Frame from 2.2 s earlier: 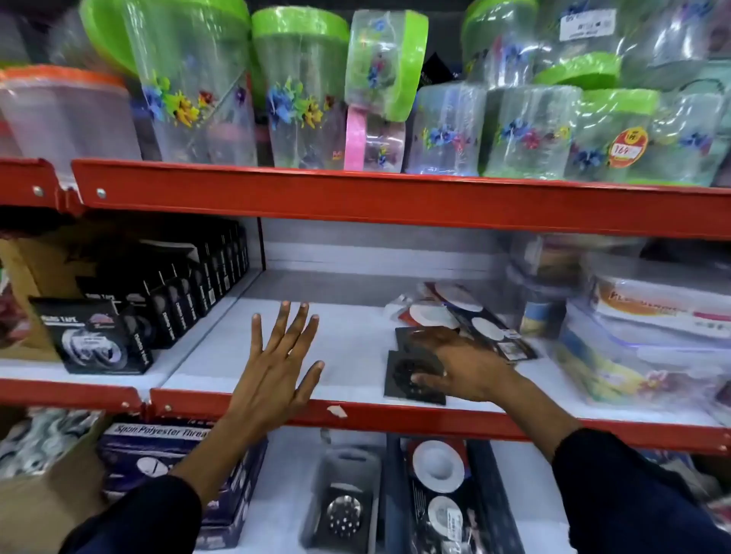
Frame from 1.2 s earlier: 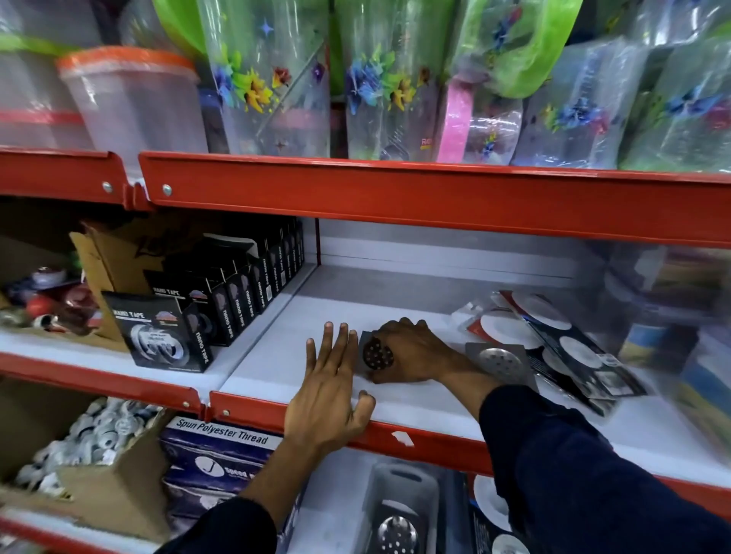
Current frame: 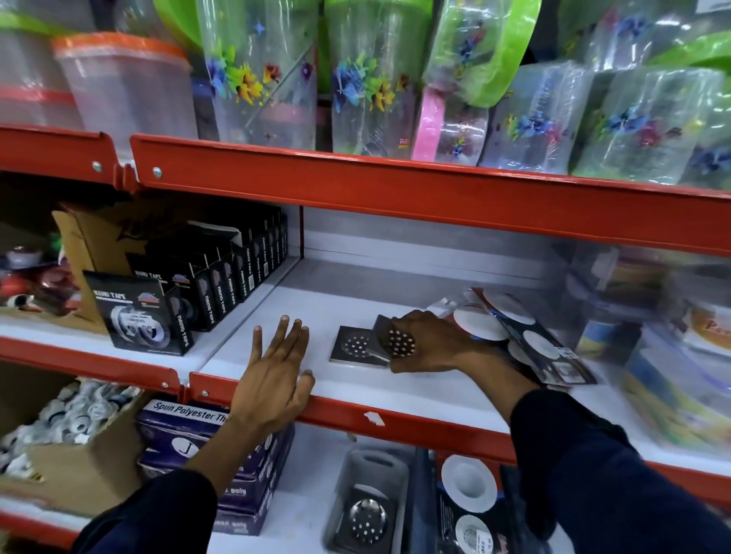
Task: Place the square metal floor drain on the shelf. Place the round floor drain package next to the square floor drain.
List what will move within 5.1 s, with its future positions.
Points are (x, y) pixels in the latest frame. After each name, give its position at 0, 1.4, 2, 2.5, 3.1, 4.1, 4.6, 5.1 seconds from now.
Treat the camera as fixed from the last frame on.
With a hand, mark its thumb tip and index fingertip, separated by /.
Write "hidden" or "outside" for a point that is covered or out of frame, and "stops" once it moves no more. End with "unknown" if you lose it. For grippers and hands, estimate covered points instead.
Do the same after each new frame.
square metal floor drain: (396, 340) (359, 342) stops
round floor drain package: (531, 335) (529, 331) (522, 357) (516, 359) (491, 350) (470, 356) (500, 366) (507, 368)
round floor drain package: (489, 331) (489, 331) (489, 331) (489, 331) hidden (562, 370) hidden hidden
left hand: (309, 370)/(303, 328) (309, 374)/(301, 332) (310, 375)/(303, 336) (310, 375)/(302, 337) (428, 344)/(422, 334) (446, 353)/(446, 345) (483, 360)/(452, 343) (469, 358)/(441, 324)
right hand: (391, 370)/(394, 343) (544, 376)/(540, 363) (466, 396)/(467, 379) (551, 360)/(567, 378) (536, 351)/(536, 346) (554, 367)/(550, 364) (560, 387)/(560, 392) (558, 372)/(559, 349)

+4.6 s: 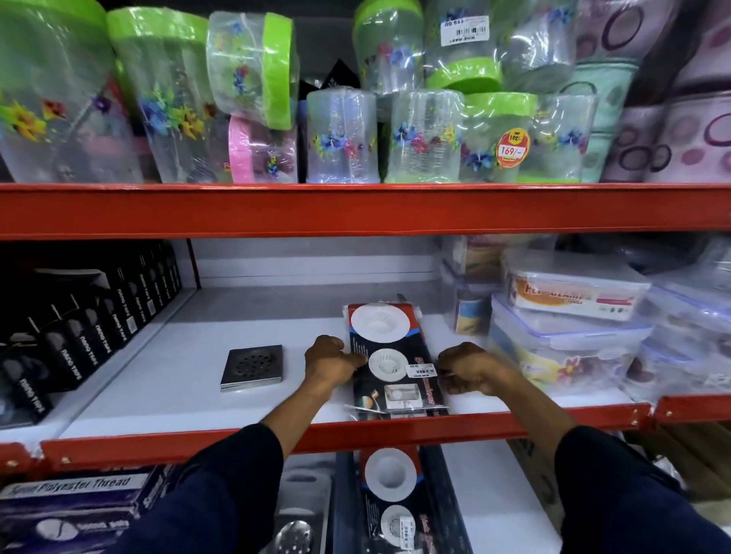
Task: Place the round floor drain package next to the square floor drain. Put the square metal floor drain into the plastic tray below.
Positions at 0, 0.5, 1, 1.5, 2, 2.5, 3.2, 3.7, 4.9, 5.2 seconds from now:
square metal floor drain: hidden hidden hidden hidden (242, 372) (242, 372) (242, 372) (244, 371) (372, 544) (327, 540)
square metal floor drain: (252, 366) (252, 366) (249, 366) (252, 357) (262, 473) (287, 526) (270, 545) (279, 549) stops
left hand: (368, 358)/(343, 347) (349, 358)/(325, 332) (195, 389)/(188, 348) (190, 400)/(185, 353) (191, 403)/(185, 359) (191, 403)/(185, 363) (192, 405)/(187, 363) (191, 405)/(187, 363) (230, 401)/(226, 365) (232, 403)/(225, 369)
right hand: (437, 367)/(436, 371) (429, 354)/(431, 333) (242, 381)/(255, 337) (230, 385)/(252, 333) (248, 532)/(243, 438) outside/(289, 510) (267, 523)/(256, 501) (237, 387)/(253, 340) outside/(355, 486) outside/(322, 495)

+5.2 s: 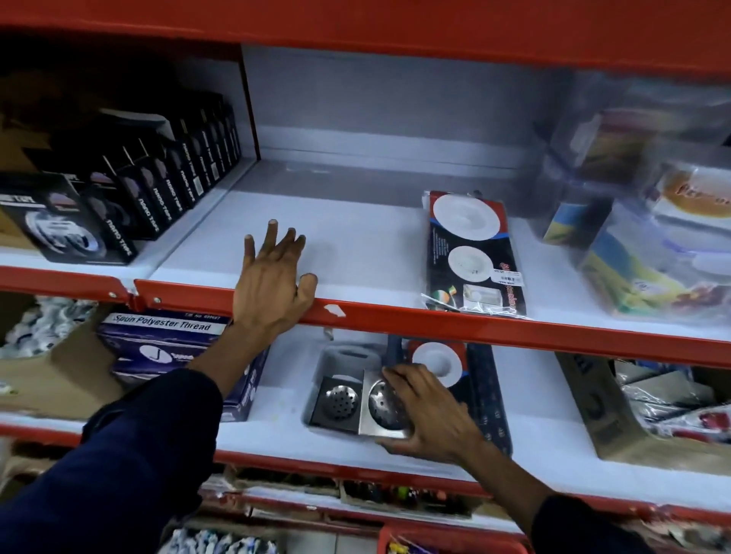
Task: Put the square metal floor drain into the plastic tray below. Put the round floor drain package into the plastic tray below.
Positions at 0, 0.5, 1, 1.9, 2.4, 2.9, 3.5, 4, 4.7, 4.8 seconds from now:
square metal floor drain: (387, 404) (341, 400) (337, 403) (344, 402) stops
round floor drain package: (472, 254) (472, 254) (472, 254) (474, 255) (499, 265) (468, 431) (452, 393) (453, 396) (464, 405) (464, 405)
left hand: (308, 271)/(299, 239) (307, 273)/(300, 239) (307, 273)/(300, 241) (436, 261)/(422, 253) (443, 302)/(440, 276) (423, 478)/(417, 456) (417, 418)/(412, 397) (425, 407)/(421, 373) (445, 272)/(420, 253) (445, 275)/(418, 254)
right hand: (375, 439)/(385, 369) (327, 420)/(345, 373) (337, 396)/(336, 355) (519, 263)/(523, 281) (548, 303)/(545, 279) (518, 479)/(518, 461) (487, 414)/(489, 400) (493, 395)/(482, 377) (512, 273)/(522, 273) (509, 274)/(520, 274)

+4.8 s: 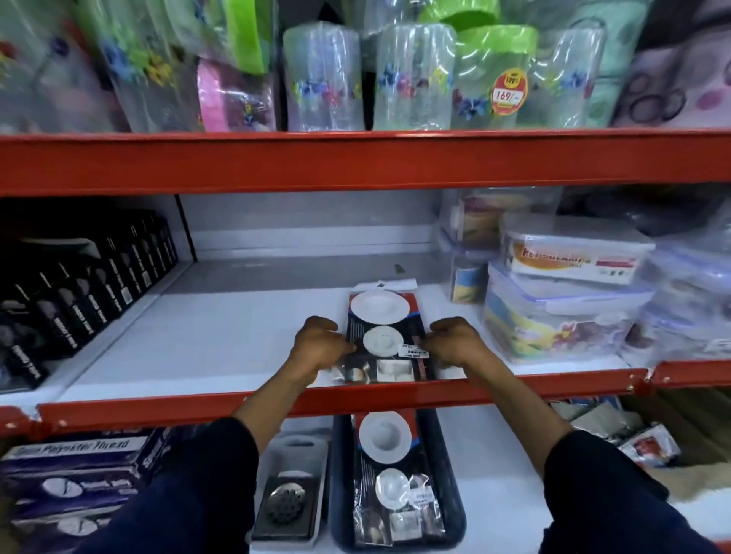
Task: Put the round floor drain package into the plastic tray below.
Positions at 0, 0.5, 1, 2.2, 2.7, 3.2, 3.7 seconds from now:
round floor drain package: (384, 335) (394, 333) (406, 521) (392, 477) stops
left hand: (357, 348)/(336, 332) (350, 381)/(351, 345) outside/(368, 544) (362, 501)/(367, 487) (267, 519)/(281, 508) (269, 539)/(283, 532) outside/(297, 534)
right hand: (415, 339)/(428, 337) (446, 372)/(440, 349) outside/(464, 552) (433, 499)/(419, 471) (316, 522)/(307, 499) (307, 536)/(303, 528) outside/(382, 552)

